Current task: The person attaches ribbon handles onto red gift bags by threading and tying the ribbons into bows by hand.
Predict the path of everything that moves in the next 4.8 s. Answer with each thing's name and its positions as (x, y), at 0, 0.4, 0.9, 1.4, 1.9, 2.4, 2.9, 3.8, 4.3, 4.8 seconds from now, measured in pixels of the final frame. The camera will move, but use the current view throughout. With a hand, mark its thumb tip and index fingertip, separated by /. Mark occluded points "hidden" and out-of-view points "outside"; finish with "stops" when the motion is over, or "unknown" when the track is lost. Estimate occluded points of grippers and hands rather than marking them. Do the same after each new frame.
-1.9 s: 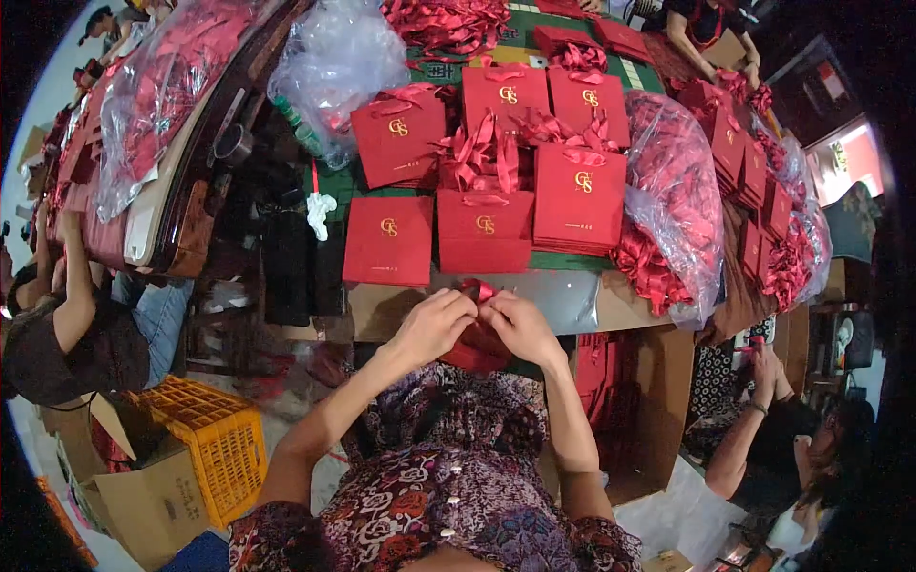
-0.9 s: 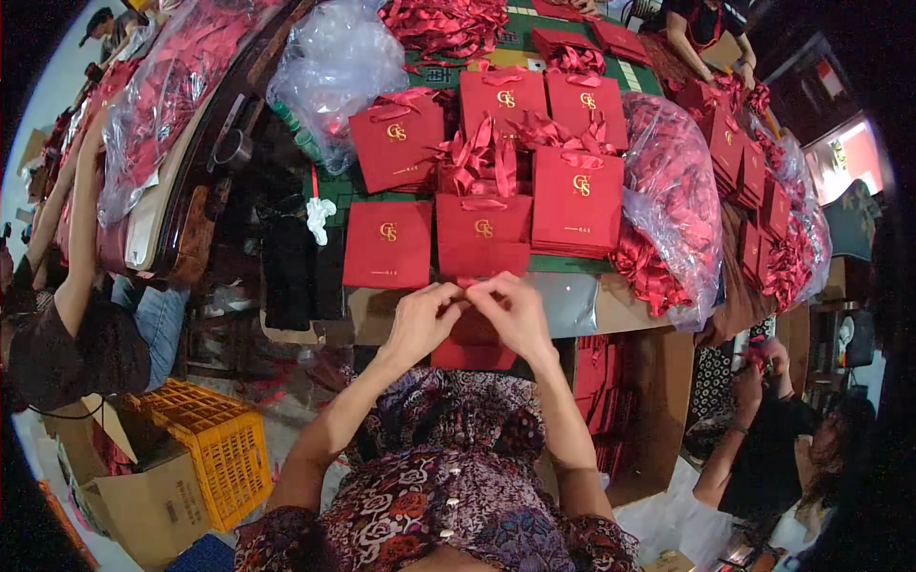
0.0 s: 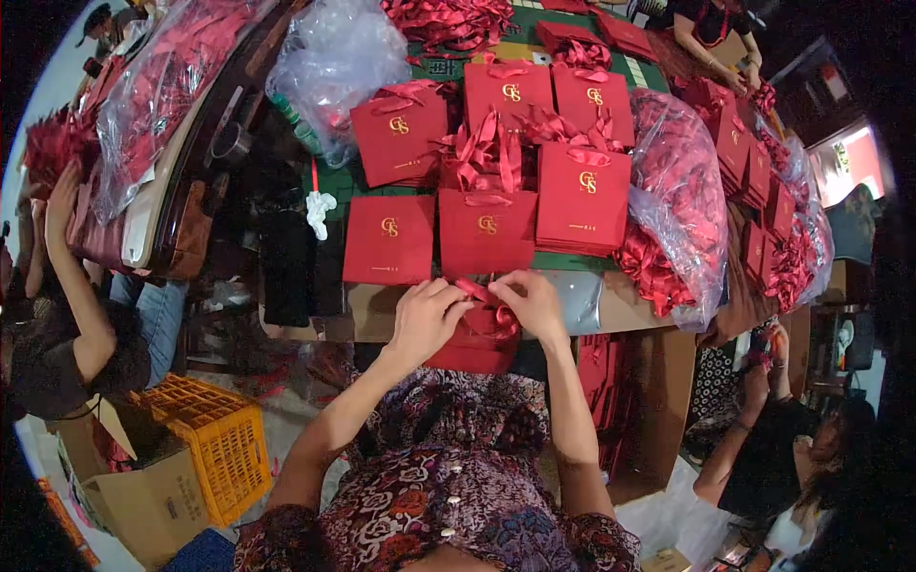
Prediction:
red gift bag with gold logo: (477, 343) (477, 341) (478, 341) (478, 338) (465, 326) (488, 233) (487, 244) stops
red gift bag with gold logo: (389, 239) (389, 239) (389, 239) (389, 239) (389, 239) (389, 239) (377, 241) (388, 292) (413, 319) (431, 324)
bunch of red satin ribbons: (646, 272) (646, 272) (646, 272) (646, 272) (646, 272) (646, 272) (646, 272) (646, 272) (649, 275) (614, 282)
left hand: (468, 306)/(461, 299) (470, 305)/(462, 296) (478, 308)/(471, 292) (463, 335)/(455, 297) (439, 310)/(427, 274) (464, 230)/(430, 186) (418, 227)/(409, 187) (345, 257)/(342, 254) (378, 293)/(375, 290) (408, 296)/(406, 291)
right hand: (492, 287)/(498, 284) (485, 296)/(486, 293) (486, 296)/(491, 296) (510, 268)/(508, 276) (542, 245)/(529, 237) (523, 281)/(526, 265) (493, 281)/(491, 246) (587, 289)/(615, 277) (627, 280)/(646, 271) (562, 301)/(565, 295)

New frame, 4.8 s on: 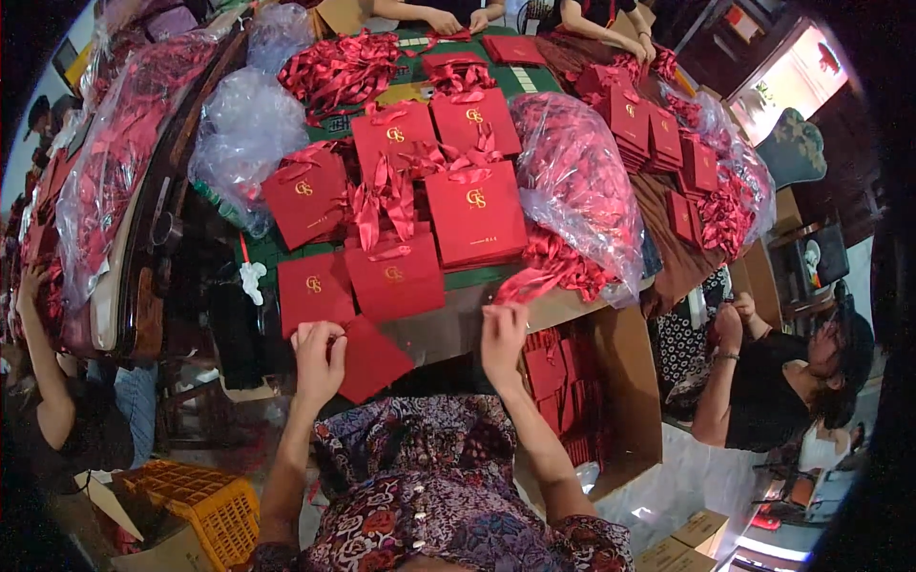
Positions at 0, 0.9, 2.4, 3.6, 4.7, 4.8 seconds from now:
red gift bag with gold logo: (366, 360) (374, 367) (388, 368) (389, 385) (394, 377) (393, 376)
red satin ribbon: hidden (468, 300) (411, 350) (393, 356) (416, 367) (416, 365)
bunch of red satin ribbons: (530, 283) (490, 292) stops
left hand: (342, 340)/(339, 335) (362, 344)/(359, 339) (389, 356)/(393, 342) (386, 358)/(380, 354) (400, 367)/(392, 362) (396, 362)/(389, 357)
right hand: (490, 314)/(490, 308) (476, 288)/(479, 282) (406, 361)/(416, 357) (404, 354)/(403, 346) (412, 324)/(411, 322) (413, 321)/(412, 317)

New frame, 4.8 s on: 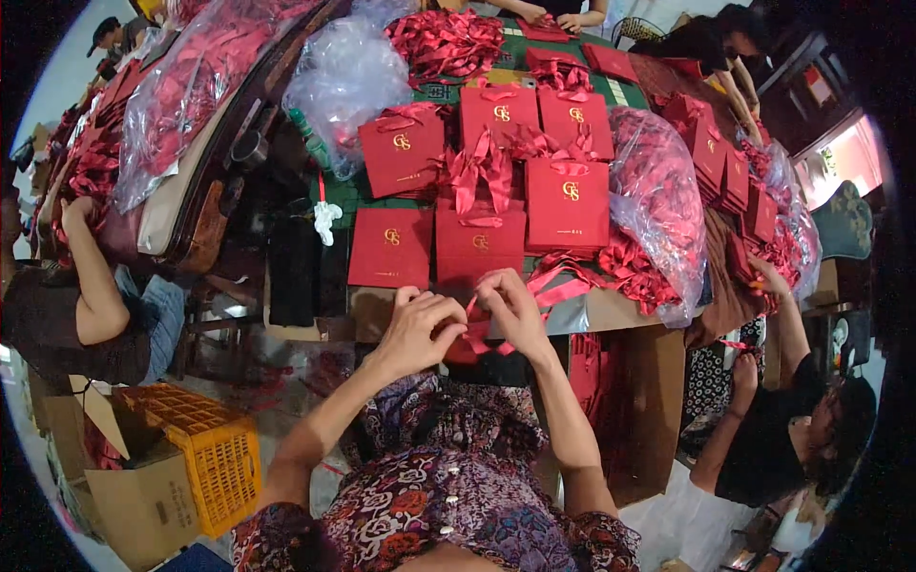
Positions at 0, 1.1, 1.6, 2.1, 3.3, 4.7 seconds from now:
red gift bag with gold logo: (461, 340) (451, 310) (454, 311) (453, 304) (458, 317) (470, 338)
red satin ribbon: (479, 336) (486, 314) (478, 324) (486, 300) (470, 289) (465, 316)
left hand: (462, 329)/(457, 322) (462, 345)/(458, 329) (438, 331)/(444, 324) (441, 313)/(438, 301) (438, 303)/(438, 296) (457, 325)/(458, 320)
right hand: (485, 292)/(484, 289) (506, 286)/(506, 287) (497, 320)/(508, 304) (456, 325)/(460, 316) (453, 310)/(460, 310) (467, 311)/(468, 311)

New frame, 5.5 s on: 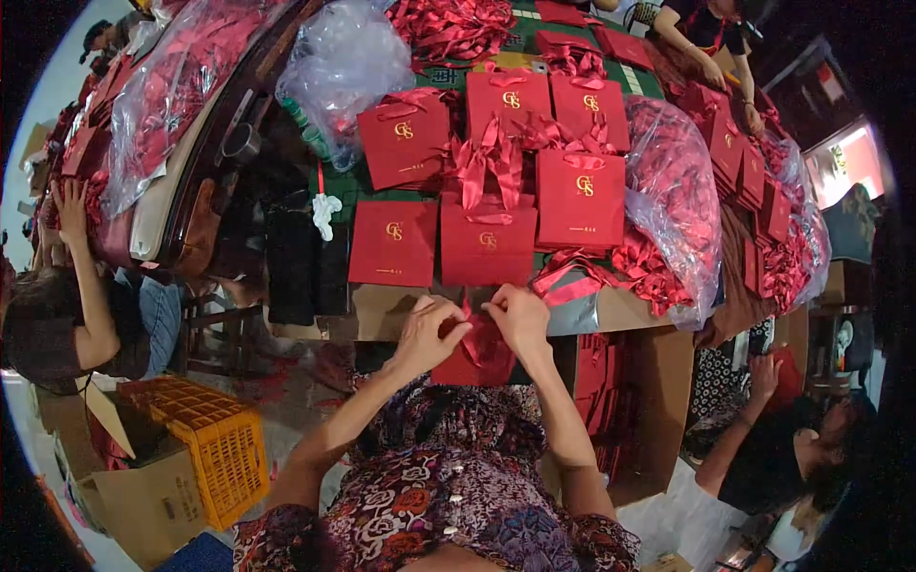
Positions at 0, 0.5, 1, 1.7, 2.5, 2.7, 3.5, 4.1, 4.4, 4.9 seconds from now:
red gift bag with gold logo: (474, 353) (472, 361) (474, 361) (477, 360) (452, 330) (449, 347) (442, 353) (458, 346) stops
red satin ribbon: (472, 329) (479, 343) (476, 339) (482, 343) (480, 307) (506, 292) (453, 292) stops
red satin ribbon: hidden hidden hidden hidden hidden hidden (549, 276) (539, 285) (534, 291) (530, 304)
left hand: (465, 325)/(457, 319) (469, 317)/(454, 303) (472, 314)/(467, 311) (483, 319)/(478, 314) (444, 352)/(438, 325) (444, 364)/(442, 342) (442, 387)/(469, 356) (468, 338)/(465, 303) (468, 336)/(465, 305) (469, 328)/(463, 308)
right hand: (485, 304)/(499, 303) (495, 310)/(498, 303) (490, 305)/(493, 300) (491, 310)/(491, 305) (515, 282)/(510, 277) (532, 268)/(527, 264) (541, 303)/(547, 294) (533, 326)/(538, 321) (548, 296)/(554, 292) (532, 278)/(537, 278)

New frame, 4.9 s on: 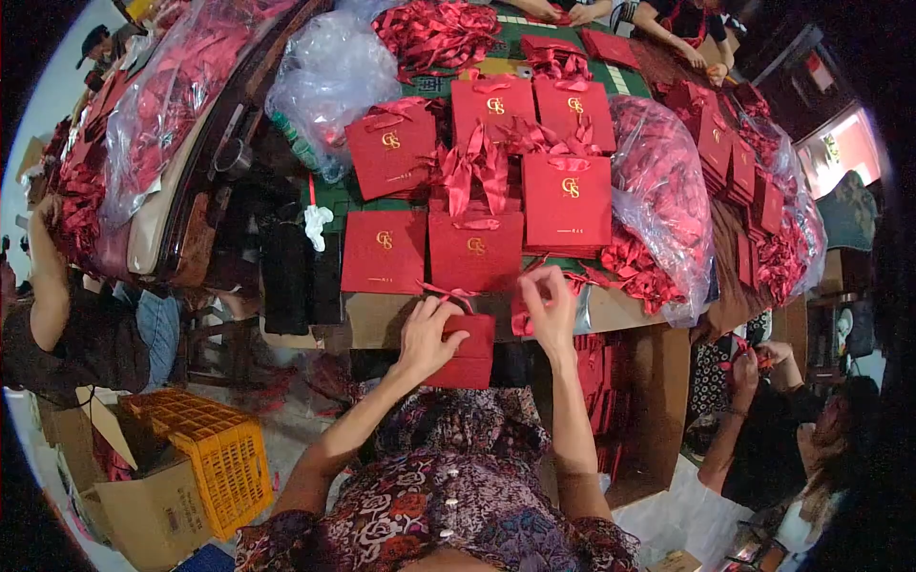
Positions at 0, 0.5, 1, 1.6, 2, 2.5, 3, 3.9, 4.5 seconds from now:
red gift bag with gold logo: (458, 350) (465, 345) (465, 348) (463, 351) (460, 338) (466, 343) (467, 329) (476, 333) (471, 337)
red satin ribbon: (449, 292) (448, 293) (451, 291) (451, 289) (460, 290) (455, 296) (467, 277) (470, 285) (470, 288)
red satin ribbon: (524, 307) (482, 319) (478, 315) (473, 326) (483, 326) (494, 319) (493, 325) (488, 329) (512, 309)
left hand: (464, 333)/(457, 313) (462, 323)/(461, 311) (464, 320)/(464, 315) (463, 328)/(460, 318) (471, 332)/(469, 330) (476, 331)/(471, 326) (469, 302)/(464, 294) (447, 356)/(447, 353) (444, 326)/(440, 313)
right hand: (525, 282)/(530, 282) (478, 329)/(485, 327) (474, 323)/(484, 325) (478, 328)/(485, 316) (483, 322)/(482, 320) (502, 288)/(502, 286) (498, 331)/(505, 327) (517, 306)/(519, 301) (466, 336)/(469, 327)

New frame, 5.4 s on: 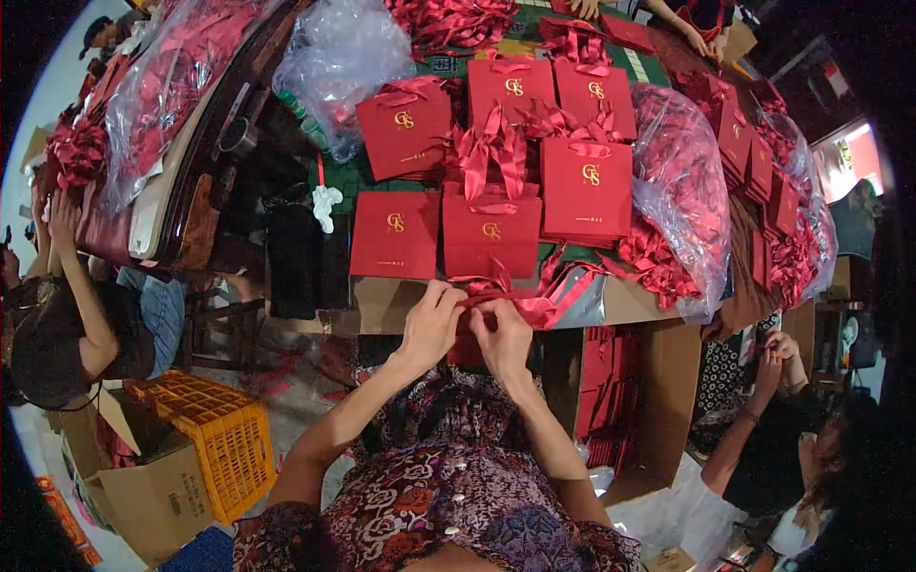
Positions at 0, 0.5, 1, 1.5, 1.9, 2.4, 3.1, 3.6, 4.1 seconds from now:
red gift bag with gold logo: (472, 329) (477, 328) (481, 335) (489, 344) (484, 344) (479, 350) (484, 343) (487, 333) (480, 352)
red satin ribbon: (524, 305) (517, 301) (490, 300) (484, 318) (493, 318) (492, 324) (488, 301) (492, 299) (514, 282)
left hand: (462, 309)/(463, 297) (458, 310)/(460, 304) (469, 322)/(465, 312) (475, 326)/(469, 320) (470, 303)/(459, 295) (481, 300)/(472, 294) (489, 306)/(482, 300) (487, 316)/(471, 279) (472, 365)/(461, 318)
right hand: (475, 312)/(484, 310) (471, 312)/(478, 311) (485, 308)/(487, 302) (478, 301)/(482, 298) (515, 272)/(516, 272) (502, 287)/(515, 285) (498, 296)/(493, 290) (507, 286)/(503, 288) (538, 241)/(530, 244)

